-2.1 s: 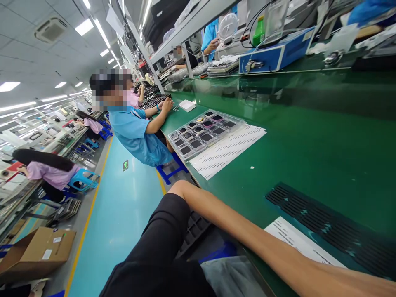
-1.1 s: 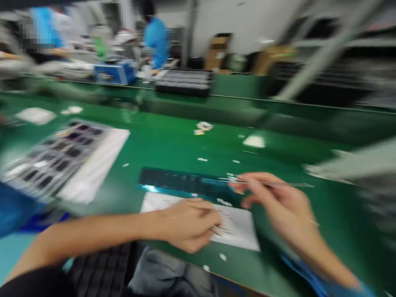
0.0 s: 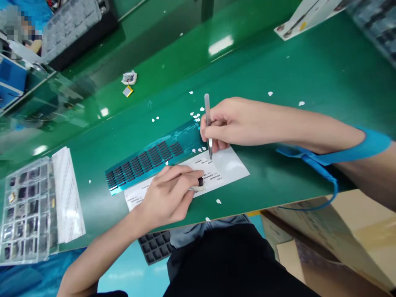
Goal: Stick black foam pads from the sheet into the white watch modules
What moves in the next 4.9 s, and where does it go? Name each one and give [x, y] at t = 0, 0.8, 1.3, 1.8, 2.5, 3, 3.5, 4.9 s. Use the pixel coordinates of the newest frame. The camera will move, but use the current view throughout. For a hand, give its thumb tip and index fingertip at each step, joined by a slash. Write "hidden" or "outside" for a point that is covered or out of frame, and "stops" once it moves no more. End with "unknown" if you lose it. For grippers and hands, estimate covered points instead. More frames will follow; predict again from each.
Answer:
metal tweezers: [209, 125] [207, 127] [209, 103] [211, 110] [205, 130] [202, 132] [203, 131] [213, 150]
white watch module with yellow battery: [197, 184] [198, 183] [156, 177] [163, 163] [182, 168] [183, 172] [185, 172] [182, 165]
left hand: [189, 184]/[198, 187] [187, 181]/[202, 178] [162, 174]/[166, 172] [172, 159]/[167, 155] [184, 178]/[187, 151] [189, 183]/[191, 157] [191, 183]/[191, 156] [178, 162]/[182, 163]
right hand: [202, 134]/[209, 146] [190, 138]/[212, 153] [183, 92]/[194, 121] [196, 95]/[192, 129] [181, 145]/[187, 160] [176, 149]/[189, 163] [180, 147]/[186, 162] [186, 134]/[176, 135]

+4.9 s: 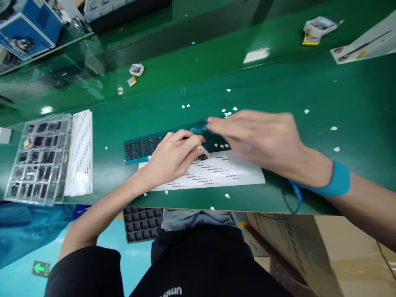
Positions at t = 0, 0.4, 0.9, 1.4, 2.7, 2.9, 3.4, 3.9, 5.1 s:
metal tweezers: [243, 145] [247, 124] [249, 167] [233, 169] [233, 178] [230, 180] [232, 172] [241, 163] [242, 162]
white watch module with yellow battery: [202, 153] [157, 114] [172, 120] [176, 130] [176, 133] [176, 134] [179, 130] [179, 130] [110, 81]
white watch module with yellow battery: [137, 70] [137, 70] [137, 70] [137, 70] [137, 70] [137, 70] [137, 70] [137, 70] [106, 85]
left hand: [201, 149]/[201, 153] [164, 112]/[175, 115] [178, 123]/[173, 124] [185, 133]/[167, 139] [189, 139]/[173, 145] [189, 139]/[173, 146] [190, 138]/[187, 119] [189, 135]/[187, 120] [109, 78]/[103, 79]
right hand: [220, 124]/[209, 123] [224, 128]/[209, 116] [230, 152]/[206, 146] [223, 161]/[197, 159] [221, 159]/[202, 159] [217, 162]/[200, 161] [221, 158]/[198, 154] [221, 149]/[192, 142] [229, 140]/[201, 146]

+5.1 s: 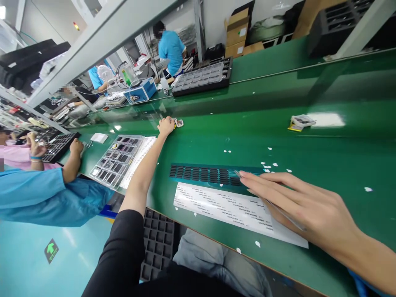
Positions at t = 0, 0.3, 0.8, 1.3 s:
metal tweezers: [272, 202] [272, 204] [284, 191] [269, 205]
white watch module with yellow battery: [171, 122] [170, 116] [253, 165] [235, 161]
left hand: [176, 119]/[171, 118] [173, 114]/[172, 114] [254, 180]/[256, 173] [243, 186]/[257, 180]
right hand: [265, 185]/[240, 178] [260, 184]/[240, 180] [274, 181]/[255, 171] [251, 188]/[249, 185]

